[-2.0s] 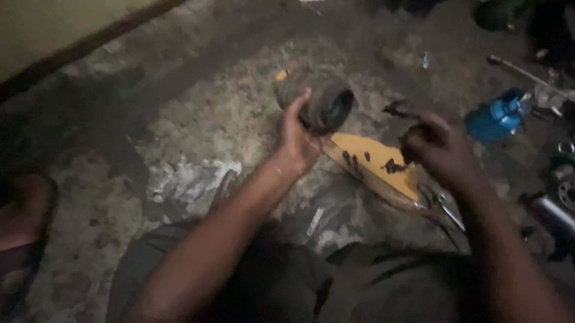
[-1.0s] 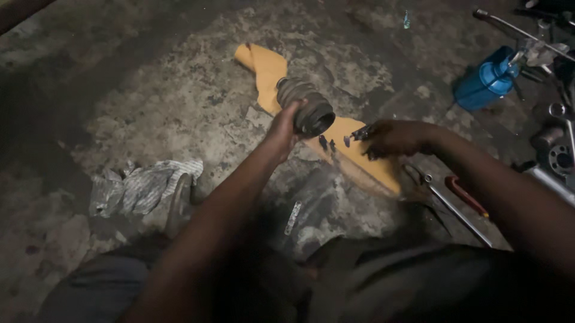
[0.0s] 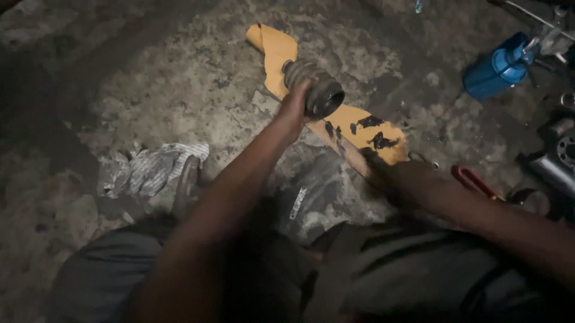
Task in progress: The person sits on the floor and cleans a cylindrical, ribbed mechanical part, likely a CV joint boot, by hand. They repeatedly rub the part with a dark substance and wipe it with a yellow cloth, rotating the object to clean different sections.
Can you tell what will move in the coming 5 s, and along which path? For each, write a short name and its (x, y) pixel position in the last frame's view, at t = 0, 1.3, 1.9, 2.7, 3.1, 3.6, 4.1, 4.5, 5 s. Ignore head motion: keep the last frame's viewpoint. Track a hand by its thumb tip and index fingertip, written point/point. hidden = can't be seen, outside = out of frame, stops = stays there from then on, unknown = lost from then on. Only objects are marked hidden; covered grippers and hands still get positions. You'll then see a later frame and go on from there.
ribbed dark rubber CV boot: (314, 87) (316, 85) (313, 66) (323, 112) (331, 123) (331, 117) (390, 79) (397, 119) (413, 113)
left hand: (310, 80)/(316, 84) (317, 79)/(320, 84) (291, 47)/(317, 51) (321, 97)/(336, 108) (337, 118)/(349, 127) (332, 109)/(324, 122) (91, 260)/(26, 232) (110, 249)/(80, 223) (115, 210)/(102, 181)
right hand: (391, 189)/(371, 152) (404, 180)/(409, 169) (395, 147)/(389, 90) (365, 185)/(351, 132) (350, 178)/(345, 163) (346, 156)/(349, 137) (393, 117)/(399, 95) (415, 178)/(413, 147) (416, 147)/(422, 131)

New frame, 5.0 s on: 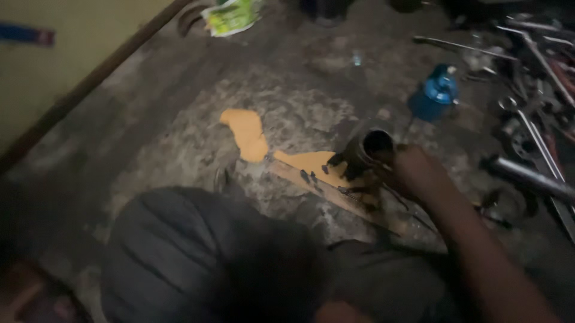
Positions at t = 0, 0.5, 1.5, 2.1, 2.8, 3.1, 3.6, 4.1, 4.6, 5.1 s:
ribbed dark rubber CV boot: (368, 148) (359, 122) (400, 120) (399, 124) (403, 118) (401, 121) (364, 126) (350, 132) (350, 126) (354, 130)
grease-stained yellow cloth strip: (292, 168) (292, 168) (297, 167) (298, 164) (286, 150) (299, 137) (301, 117) stops
left hand: (126, 300)/(112, 275) (285, 189)/(279, 172) (300, 143)/(309, 129) (294, 141)/(295, 132) (279, 155)/(277, 123) (296, 145)/(294, 118) (331, 98)/(333, 111) (342, 102)/(350, 105) (349, 100)/(346, 115) (359, 106)/(329, 117)
right hand: (379, 175)/(381, 160) (370, 152)/(367, 134) (398, 144)/(405, 132) (394, 145)/(405, 134) (400, 141)/(409, 135) (399, 142)/(407, 135) (370, 157)/(370, 136) (367, 169)/(361, 149) (369, 166)/(367, 145) (356, 167)/(364, 165)

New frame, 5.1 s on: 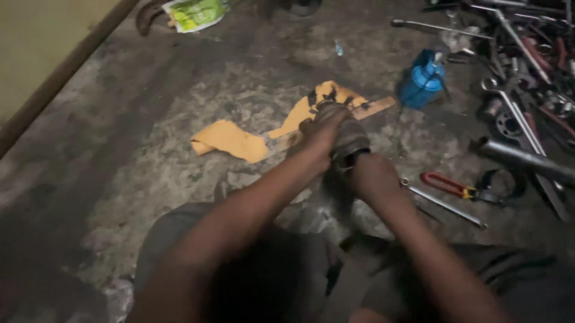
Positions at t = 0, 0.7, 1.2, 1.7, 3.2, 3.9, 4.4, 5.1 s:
ribbed dark rubber CV boot: (342, 135) (363, 101) (357, 101) (361, 94) (341, 93) (206, 30) (235, 39) (268, 50)
left hand: (347, 110)/(315, 122) (354, 74)/(371, 74) (349, 86)/(350, 81) (354, 80)/(360, 72) (332, 77)/(345, 73) (159, 17)/(199, 1) unknown
right hand: (348, 173)/(356, 169) (350, 150)/(350, 124) (354, 147)/(355, 133) (352, 141)/(349, 125) (340, 154)/(340, 132) (324, 157)/(321, 124) (292, 142)/(295, 131) (295, 123)/(289, 110)

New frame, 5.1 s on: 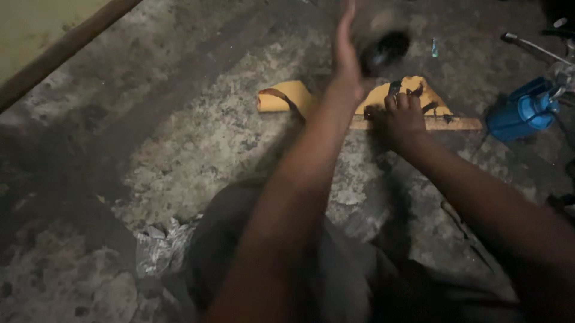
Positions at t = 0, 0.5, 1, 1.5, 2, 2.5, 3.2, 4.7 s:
ribbed dark rubber CV boot: (379, 40) (336, 100) (341, 98) (346, 95) (342, 102) (342, 96) (404, 86) (400, 96)
left hand: (344, 16)/(358, 21) (327, 76)/(333, 88) (330, 68)/(342, 71) (332, 62)/(349, 73) (338, 78)/(335, 92) (335, 76)/(336, 86) (404, 63)/(419, 62) (359, 70)/(440, 90)
right hand: (374, 126)/(370, 110) (379, 112)/(369, 98) (440, 105)/(425, 70) (407, 119)/(403, 94) (371, 110)/(375, 91) (401, 123)/(402, 113) (434, 217)/(436, 155) (411, 197)/(425, 139)

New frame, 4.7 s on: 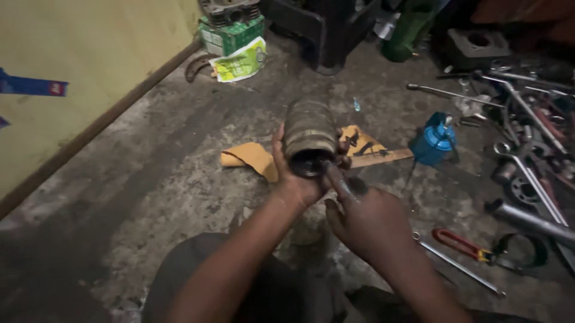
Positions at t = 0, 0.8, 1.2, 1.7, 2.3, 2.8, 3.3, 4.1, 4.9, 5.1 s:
ribbed dark rubber CV boot: (310, 136) (333, 138) (350, 128) (357, 143) (346, 141) (351, 140) (347, 148) (352, 151) (361, 150) (357, 146)
left hand: (278, 123)/(335, 128) (296, 120)/(324, 119) (318, 114)/(343, 112) (341, 124)/(355, 125) (320, 115)/(352, 122) (317, 114)/(351, 117) (323, 118)/(346, 123) (345, 129)/(356, 129) (359, 130)/(365, 122) (331, 114)/(361, 117)
right hand: (332, 209)/(329, 164) (329, 219)/(331, 178) (342, 203)/(360, 151) (343, 200)/(352, 179) (335, 203)/(338, 200) (333, 207)/(335, 208) (328, 209)/(326, 208) (337, 198)/(337, 183) (336, 196)/(341, 181) (341, 192)/(341, 174)

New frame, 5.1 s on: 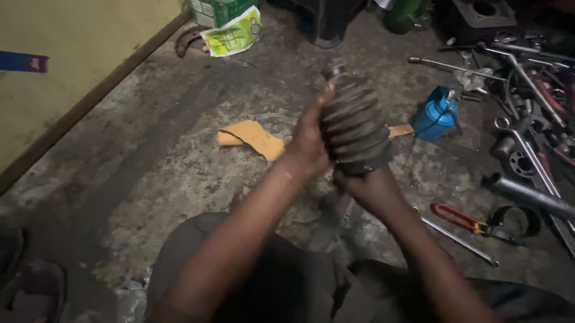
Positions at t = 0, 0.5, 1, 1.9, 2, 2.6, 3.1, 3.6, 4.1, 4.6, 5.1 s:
ribbed dark rubber CV boot: (354, 123) (356, 127) (347, 124) (319, 110) (322, 109) (336, 109) (328, 108) (309, 98) (282, 125) (280, 133) (281, 131)
left hand: (326, 88)/(358, 91) (331, 102)/(344, 102) (314, 80)/(334, 84) (303, 78)/(322, 87) (303, 75)/(324, 85) (333, 81)/(338, 93) (310, 82)/(333, 90) (279, 77)/(309, 80) (259, 102)/(280, 105) (261, 112)/(276, 115) (261, 111)/(277, 113)
right hand: (336, 172)/(337, 152) (348, 165)/(343, 139) (340, 161)/(338, 136) (312, 153)/(312, 144) (315, 151)/(312, 145) (323, 155)/(321, 140) (325, 145)/(326, 150) (323, 140)/(320, 115) (350, 143)/(346, 118) (348, 145)/(348, 133) (350, 139)/(353, 117)

